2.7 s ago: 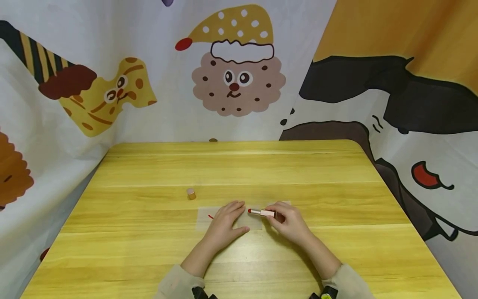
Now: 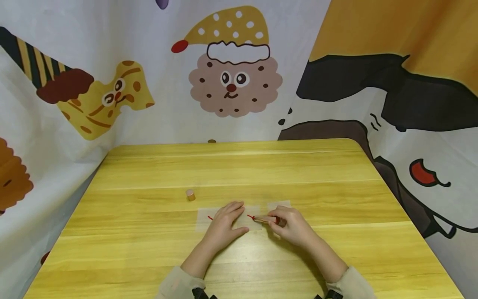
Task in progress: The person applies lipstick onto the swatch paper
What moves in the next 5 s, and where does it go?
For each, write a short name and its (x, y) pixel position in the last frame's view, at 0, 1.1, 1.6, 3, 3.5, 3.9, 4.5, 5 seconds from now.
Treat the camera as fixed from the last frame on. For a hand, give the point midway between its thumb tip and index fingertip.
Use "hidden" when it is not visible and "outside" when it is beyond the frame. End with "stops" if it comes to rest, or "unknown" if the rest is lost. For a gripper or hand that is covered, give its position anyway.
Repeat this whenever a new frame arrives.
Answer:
red lipstick tube: (267, 219) (273, 211) (280, 206) (299, 205) (298, 205) (297, 206) (293, 210) (292, 212)
right hand: (269, 222) (275, 213) (283, 209) (304, 208) (304, 207) (301, 209) (296, 211) (294, 212)

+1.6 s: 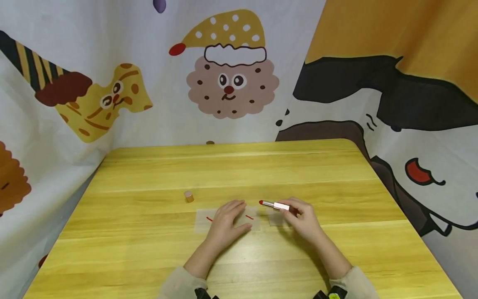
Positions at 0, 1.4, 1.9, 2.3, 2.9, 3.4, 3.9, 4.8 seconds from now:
red lipstick tube: (278, 206) (297, 204) (296, 204) (294, 206) (291, 209) (290, 212) (290, 213) (294, 215)
left hand: (250, 215) (276, 214) stops
right hand: (281, 209) (302, 208) (301, 207) (299, 208) (294, 211) (292, 212) (291, 214) (294, 216)

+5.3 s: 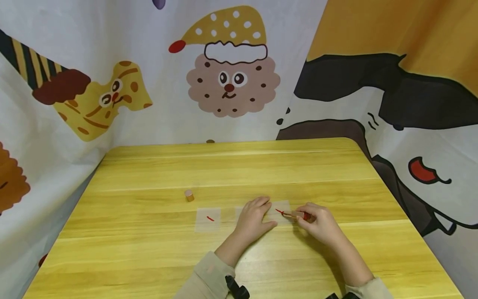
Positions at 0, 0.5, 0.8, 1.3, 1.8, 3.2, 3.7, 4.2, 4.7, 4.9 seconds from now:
red lipstick tube: (297, 215) (300, 211) (299, 208) (299, 204) (298, 199) (270, 186) (261, 184) (260, 187) stops
right hand: (298, 217) (302, 213) (303, 210) (304, 207) (303, 202) (277, 187) (269, 185) (268, 188) (266, 190) (265, 190)

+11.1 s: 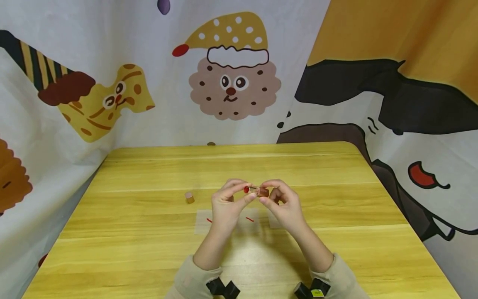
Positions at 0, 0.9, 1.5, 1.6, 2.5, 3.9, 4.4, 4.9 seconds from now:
left hand: (254, 190) (254, 189) (227, 178) (223, 176) (185, 170) (191, 190) (192, 193) (192, 195)

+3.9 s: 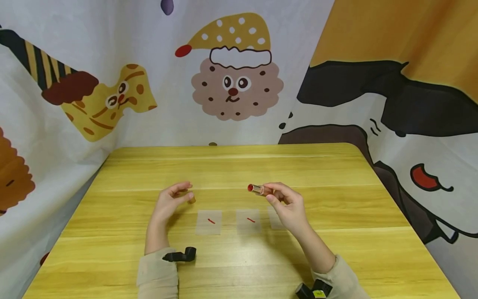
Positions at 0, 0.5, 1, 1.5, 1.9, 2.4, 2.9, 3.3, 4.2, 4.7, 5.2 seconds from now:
rose-gold lipstick cap: (191, 198) (190, 197) (190, 197) (190, 197) (191, 195) (191, 188) (191, 182) (194, 178) (211, 180) (217, 181) (222, 182)
left hand: (192, 190) (193, 194) (193, 195) (194, 196) (194, 193) (193, 187) (192, 179) (194, 176) (211, 178) (216, 179) (221, 181)

